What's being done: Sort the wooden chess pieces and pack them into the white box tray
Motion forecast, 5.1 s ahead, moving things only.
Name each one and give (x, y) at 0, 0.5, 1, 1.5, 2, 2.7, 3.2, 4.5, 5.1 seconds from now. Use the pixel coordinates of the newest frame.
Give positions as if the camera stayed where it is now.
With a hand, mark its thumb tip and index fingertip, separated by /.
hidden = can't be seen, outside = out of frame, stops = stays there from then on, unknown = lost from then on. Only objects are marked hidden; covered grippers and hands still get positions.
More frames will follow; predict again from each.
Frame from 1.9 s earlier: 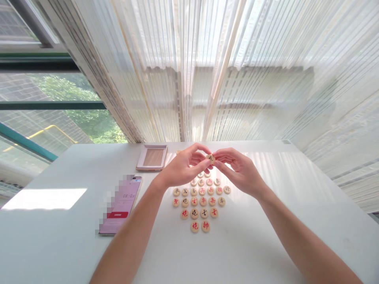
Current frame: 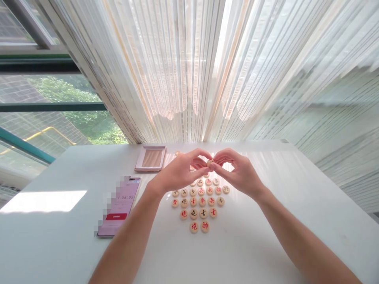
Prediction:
round wooden chess piece with black character: (210, 163) (203, 165) (193, 168) (187, 175) (190, 175) stops
left hand: (214, 170)/(213, 162) (209, 170)/(206, 166) (194, 170)/(190, 168) (189, 176)/(185, 175) (191, 176)/(186, 176) (194, 174)/(187, 176) (192, 180)/(185, 177) (193, 180)/(185, 178) (191, 191)/(181, 181)
right hand: (211, 166)/(214, 162) (207, 167)/(208, 167) (208, 164)/(207, 164) (211, 161)/(209, 162) (216, 159)/(215, 161) stops

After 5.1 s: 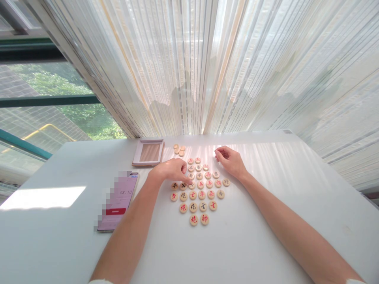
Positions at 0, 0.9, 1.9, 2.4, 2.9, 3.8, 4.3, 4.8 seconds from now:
round wooden chess piece with black horse character: (176, 147) (176, 147) hidden hidden (187, 145) (204, 155) (201, 156) (191, 181)
left hand: (191, 184)/(181, 175) (178, 148)/(178, 146) (183, 155)/(185, 152) (183, 155)/(184, 153) (187, 145)/(189, 143) (204, 152)/(212, 155) (205, 156)/(206, 158) (193, 183)/(192, 177)
right hand: (217, 152)/(216, 154) (217, 152)/(215, 154) (217, 152)/(216, 154) (217, 152)/(216, 154) (217, 150)/(216, 152) (205, 161)/(201, 152) (203, 162)/(199, 154) (196, 186)/(189, 175)

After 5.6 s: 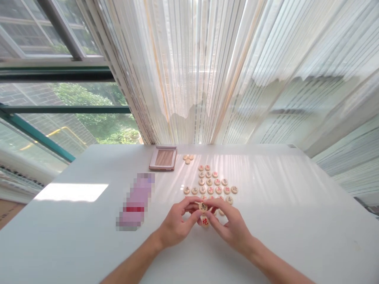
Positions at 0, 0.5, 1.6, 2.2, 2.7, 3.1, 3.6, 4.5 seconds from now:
round wooden chess piece with black horse character: (203, 207) (203, 207) (208, 215) (205, 210) (203, 209) (202, 211) (202, 210) (206, 210)
left hand: (202, 212)/(204, 203) (202, 214)/(203, 203) (203, 222)/(207, 212) (202, 217)/(204, 206) (202, 212)/(202, 206) (205, 213)/(199, 211) (199, 205)/(202, 208) (204, 219)/(207, 205)
right hand: (209, 215)/(204, 204) (208, 214)/(204, 205) (206, 215)/(208, 214) (212, 211)/(206, 207) (210, 216)/(205, 208) (208, 219)/(203, 216) (209, 216)/(205, 209) (210, 212)/(207, 208)

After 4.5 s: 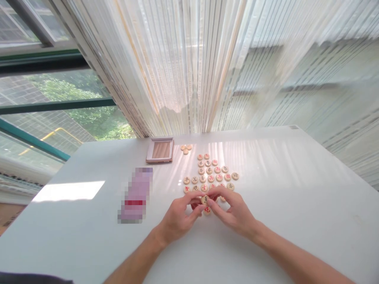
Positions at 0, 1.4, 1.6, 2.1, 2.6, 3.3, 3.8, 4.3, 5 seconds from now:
round wooden chess piece with black horse character: (205, 200) (201, 200) (199, 202) (200, 200) (203, 198) (206, 204) (204, 200) (188, 168) (191, 164)
left hand: (203, 208)/(206, 195) (199, 201)/(200, 195) (202, 205)/(199, 200) (194, 195)/(199, 197) (202, 205)/(202, 195) (204, 212)/(208, 201) (202, 207)/(204, 196) (188, 171)/(190, 165) (191, 166)/(191, 163)
right hand: (209, 201)/(205, 197) (207, 207)/(203, 198) (206, 210)/(201, 205) (207, 207)/(202, 199) (209, 201)/(204, 196) (207, 200)/(207, 204) (210, 198)/(206, 198) (235, 165)/(233, 163) (245, 156)/(243, 156)

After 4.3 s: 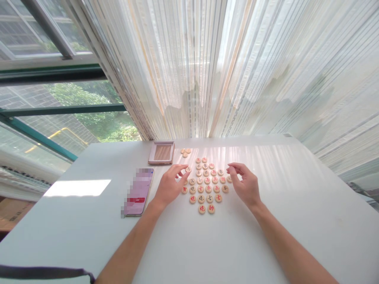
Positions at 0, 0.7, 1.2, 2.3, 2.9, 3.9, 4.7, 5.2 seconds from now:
round wooden chess piece with black horse character: (189, 151) (189, 151) (189, 151) (189, 151) (189, 151) hidden (199, 160) (206, 184)
left hand: (188, 173)/(189, 167) (191, 168)/(191, 166) (193, 169)/(191, 166) (190, 165)/(189, 162) (185, 159)/(189, 152) (187, 157)/(190, 157) (198, 165)/(198, 159) (205, 189)/(206, 182)
right hand: (231, 168)/(228, 166) (240, 161)/(239, 160) (240, 161)/(239, 161) (240, 161)/(238, 161) (239, 161)/(238, 161) (239, 161)/(238, 161) (227, 172)/(225, 170) (212, 189)/(210, 185)

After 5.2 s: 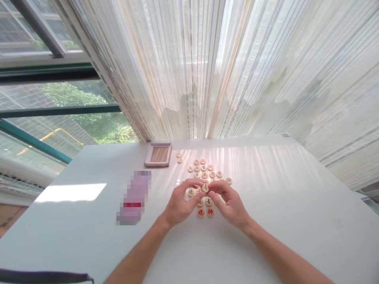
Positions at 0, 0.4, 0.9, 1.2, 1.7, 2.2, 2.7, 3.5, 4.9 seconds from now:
round wooden chess piece with black horse character: (205, 188) (206, 191) (206, 191) (206, 191) (206, 191) (206, 191) (206, 192) (208, 195) (204, 196)
left hand: (204, 193)/(205, 185) (204, 198)/(205, 191) (203, 197)/(204, 188) (204, 197)/(205, 189) (204, 198)/(206, 188) (204, 197)/(205, 187) (205, 198)/(205, 188) (206, 201)/(210, 192) (203, 193)/(203, 193)
right hand: (211, 192)/(208, 188) (209, 194)/(207, 190) (209, 194)/(207, 190) (211, 193)/(207, 190) (211, 196)/(206, 190) (211, 198)/(207, 188) (212, 194)/(208, 191) (212, 191)/(211, 195) (208, 200)/(203, 193)

